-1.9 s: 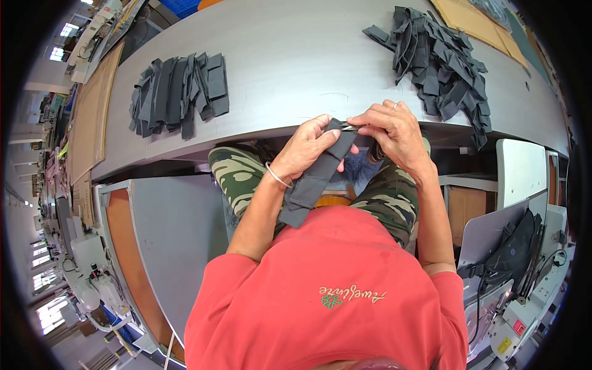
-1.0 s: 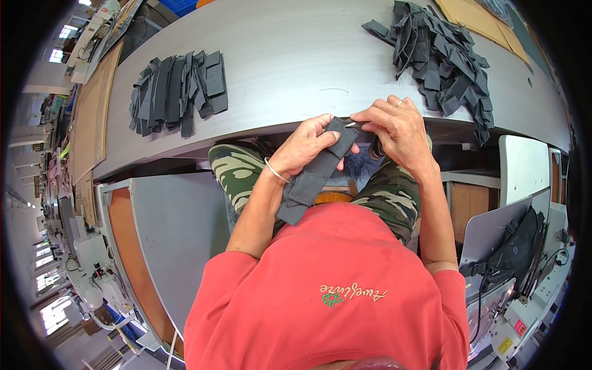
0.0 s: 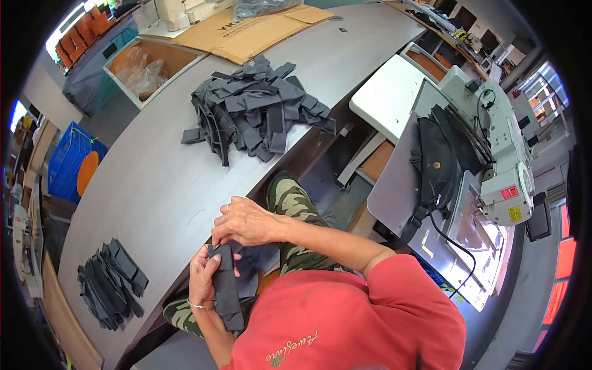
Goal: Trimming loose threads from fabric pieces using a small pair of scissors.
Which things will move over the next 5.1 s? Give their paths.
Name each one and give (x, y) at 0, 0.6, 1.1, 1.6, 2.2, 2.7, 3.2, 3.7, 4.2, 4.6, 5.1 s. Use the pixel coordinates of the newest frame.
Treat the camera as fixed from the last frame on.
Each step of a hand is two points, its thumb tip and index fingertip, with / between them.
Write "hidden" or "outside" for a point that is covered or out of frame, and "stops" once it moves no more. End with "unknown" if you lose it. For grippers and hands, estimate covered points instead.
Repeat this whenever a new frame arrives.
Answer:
dark grey sewn fabric piece: (226, 289) (230, 277) (238, 272) (236, 262) (238, 266) (236, 267) (236, 269) (237, 269) (235, 268) (226, 247) (212, 234)
small black thread snips with yellow-green cord: (219, 230) (221, 232) (221, 223) (233, 218) (226, 224) (233, 235) (224, 223) (222, 226) (231, 233) (233, 194) (239, 208)
left hand: (218, 254)/(222, 247) (218, 240)/(222, 235) (210, 236)/(225, 235) (205, 230)/(214, 231) (206, 233)/(215, 233) (201, 242)/(214, 234) (204, 240)/(214, 234) (205, 239)/(218, 231) (202, 238)/(214, 231) (224, 247)/(226, 230) (224, 254)/(196, 228)
right hand: (224, 242)/(220, 241) (219, 240)/(215, 229) (226, 227)/(217, 220) (236, 222)/(227, 213) (230, 223)/(221, 219) (234, 249)/(219, 231) (228, 222)/(219, 220) (226, 224)/(217, 224) (233, 248)/(213, 225) (222, 204)/(219, 209) (239, 210)/(235, 218)

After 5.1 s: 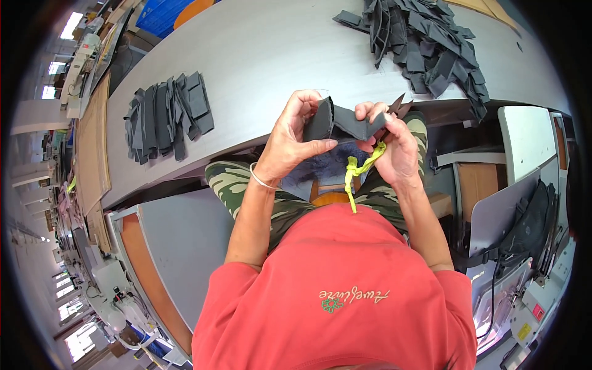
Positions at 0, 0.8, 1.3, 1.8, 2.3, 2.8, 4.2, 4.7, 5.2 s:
dark grey sewn fabric piece: (340, 120) (330, 123) (327, 111) (315, 98) (309, 98) (314, 106) (305, 106) stops
small black thread snips with yellow-green cord: (388, 117) (367, 122) (363, 131) (369, 127) (363, 142) (353, 118) (353, 123) stops
left hand: (338, 149)/(324, 103) (317, 117)/(294, 94) (308, 116)/(309, 103) (305, 103)/(304, 95) (309, 109)/(289, 94) (313, 115)/(303, 103) (317, 121)/(298, 102) (321, 129)/(302, 104) (319, 126)/(306, 105)
right hand: (388, 118)/(375, 123) (347, 142)/(334, 109) (349, 143)/(333, 120) (357, 139)/(342, 114) (347, 148)/(343, 118) (354, 123)/(347, 107) (357, 127)/(355, 116) (355, 129)/(352, 123) (356, 129)/(355, 123)

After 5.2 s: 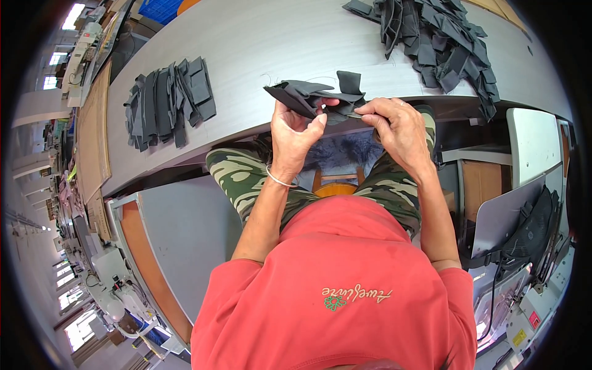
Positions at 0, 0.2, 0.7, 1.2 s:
small black thread snips with yellow-green cord: (362, 115) (351, 112) (339, 112) (342, 112)
left hand: (326, 115)/(312, 93) (322, 115)/(305, 93) (331, 126)/(308, 97) (333, 126)/(310, 95)
right hand: (364, 120)/(363, 114) (358, 117)/(354, 104) (344, 114)/(346, 111) (349, 115)/(352, 111)

